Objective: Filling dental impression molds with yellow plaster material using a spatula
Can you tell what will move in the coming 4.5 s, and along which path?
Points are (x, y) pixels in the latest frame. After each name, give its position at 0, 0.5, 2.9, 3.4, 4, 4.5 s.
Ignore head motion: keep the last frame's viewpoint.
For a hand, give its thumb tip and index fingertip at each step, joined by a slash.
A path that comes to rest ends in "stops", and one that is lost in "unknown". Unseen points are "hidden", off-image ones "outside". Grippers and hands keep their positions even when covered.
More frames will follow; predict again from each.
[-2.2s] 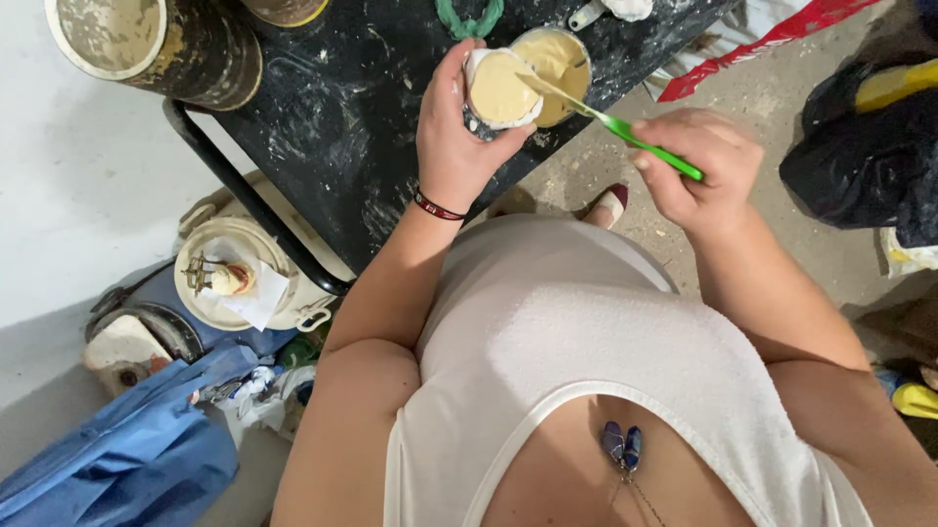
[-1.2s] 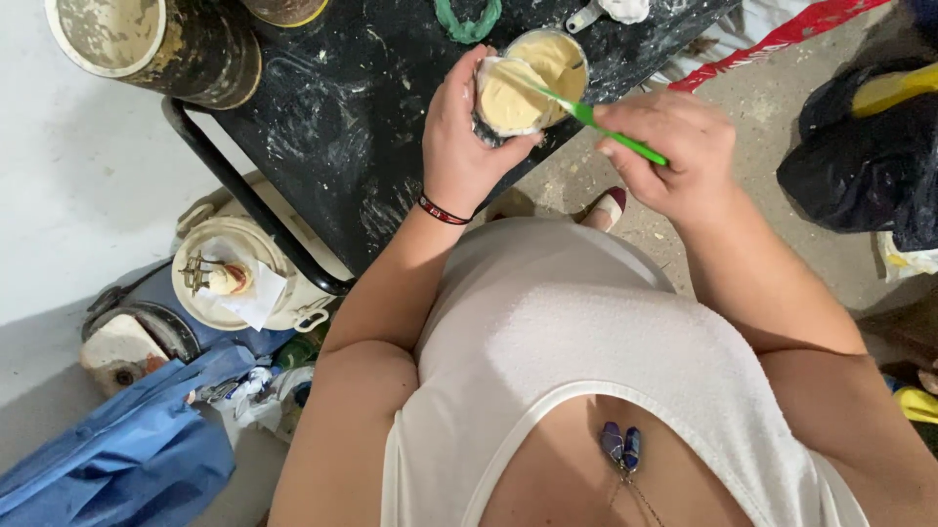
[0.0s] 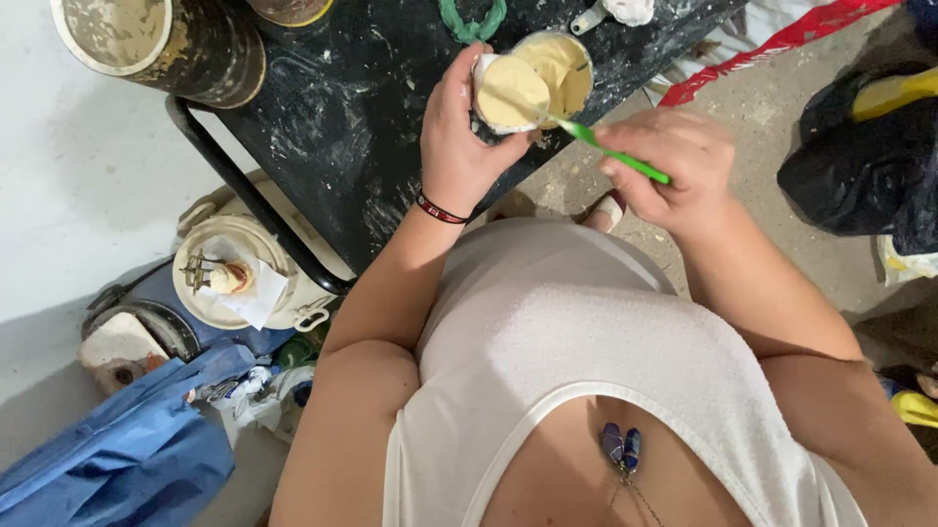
green-handled spatula: (577, 132) (582, 125) (598, 76) (598, 76) hidden hidden
white U-shaped dental impression mold: hidden hidden hidden outside (626, 26) (579, 68)
left hand: (528, 125)/(477, 47) (527, 121)/(477, 45) outside outside (628, 89)/outside (588, 123)/(542, 14)
right hand: (598, 159)/(596, 137) (601, 154)/(601, 135) (815, 15)/outside outside (664, 40)/(647, 2) (611, 89)/(598, 50)

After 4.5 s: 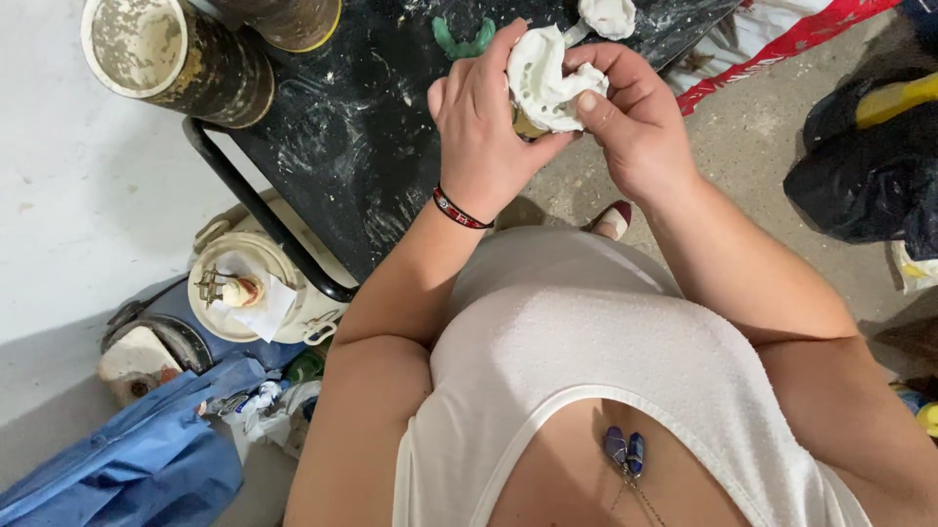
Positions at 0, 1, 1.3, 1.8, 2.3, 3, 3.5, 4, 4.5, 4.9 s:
green-handled spatula: hidden (584, 86) (580, 112) (568, 112) (554, 103) (552, 100) (583, 102) (605, 100) (560, 109) (561, 89)
white U-shaped dental impression mold: (554, 79) (478, 106) (483, 101) (466, 99) (496, 89) (498, 88) (503, 90) (499, 94) (422, 93) (435, 110)
left hand: (569, 131)/(517, 31) (503, 129)/(467, 92) (501, 124)/(476, 91) (494, 126)/(447, 81) (542, 120)/(463, 54) (535, 128)/(462, 58) (536, 128)/(466, 56) (530, 130)/(462, 56) (463, 120)/(387, 67) (469, 137)/(400, 84)
right hand: (581, 95)/(569, 61) (583, 95)/(577, 80) (587, 118)/(579, 105) (626, 105)/(604, 113) (581, 113)/(586, 103) (574, 116)/(578, 95) (615, 123)/(612, 96) (634, 118)/(629, 90) (559, 116)/(563, 100) (562, 91)/(567, 78)

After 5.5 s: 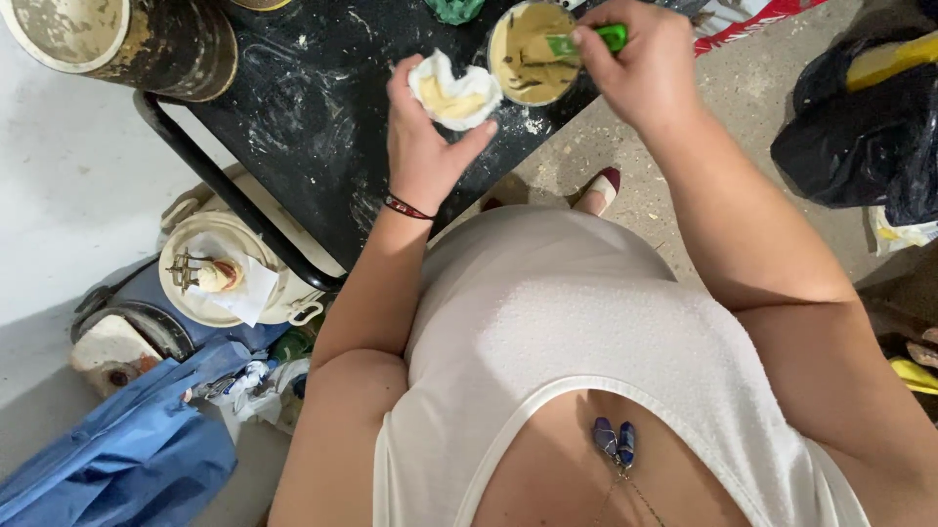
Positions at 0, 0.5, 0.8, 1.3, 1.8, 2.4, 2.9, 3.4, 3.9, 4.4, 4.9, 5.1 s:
white U-shaped dental impression mold: (454, 92) (513, 88) (514, 88) (514, 86) (519, 94) (513, 81) (515, 90) (517, 94) (517, 89) (516, 85) stops
left hand: (492, 126)/(423, 62) (542, 129)/(483, 61) (539, 131)/(483, 47) stops
right hand: (578, 31)/(582, 30) (588, 27)/(594, 27) (588, 28)/(594, 29) (590, 30)/(595, 31) stops

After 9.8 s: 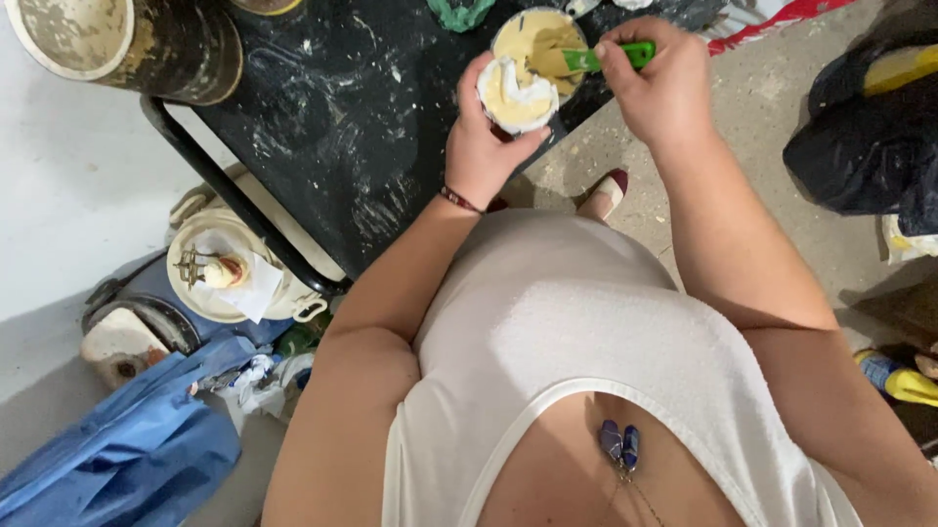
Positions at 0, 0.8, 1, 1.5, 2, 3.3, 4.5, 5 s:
green-handled spatula: (591, 59) (589, 66) (589, 63) (590, 56) (591, 60) (659, 81) (587, 107) (583, 98)
right hand: (603, 49)/(605, 51) (603, 48)/(604, 49) (603, 43)/(606, 45) (603, 46)/(606, 47) (605, 46)/(606, 48) (707, 78)/(701, 50) (614, 95)/(619, 89) (611, 73)/(631, 79)

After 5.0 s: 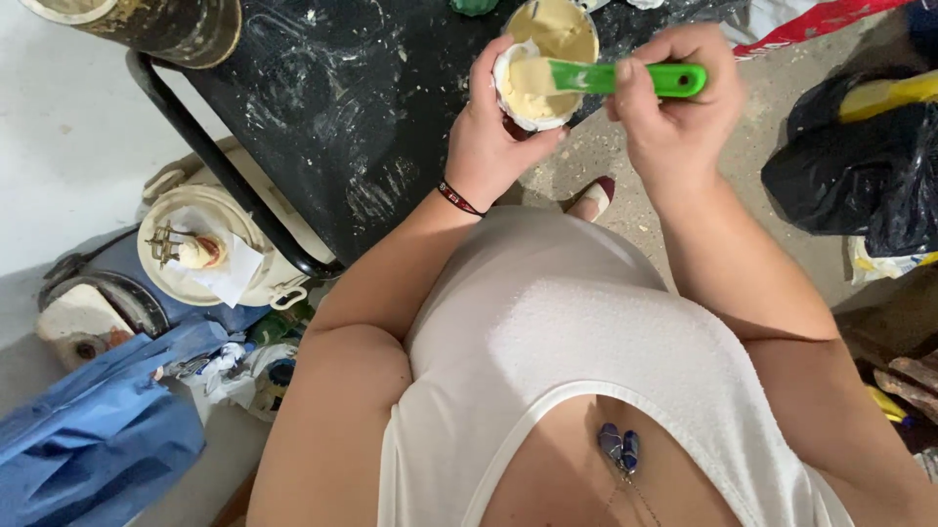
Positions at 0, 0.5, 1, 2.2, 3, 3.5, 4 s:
green-handled spatula: (604, 78) (651, 13) (601, 46) (604, 40) (592, 83) (605, 102) (622, 101)
white U-shaped dental impression mold: (536, 86) (526, 86) (526, 82) (512, 69) (483, 61) (512, 72) (528, 81)
left hand: (560, 135)/(507, 44) (550, 129)/(496, 47) (551, 125)/(499, 45) (536, 117)/(481, 28) (511, 102)/(462, 27) (538, 121)/(488, 22) (550, 129)/(507, 29)
right hand: (635, 52)/(654, 61) (677, 4)/(687, 29) (616, 26)/(616, 31) (613, 40)/(615, 32) (633, 65)/(614, 75) (625, 128)/(633, 100) (643, 140)/(650, 105)

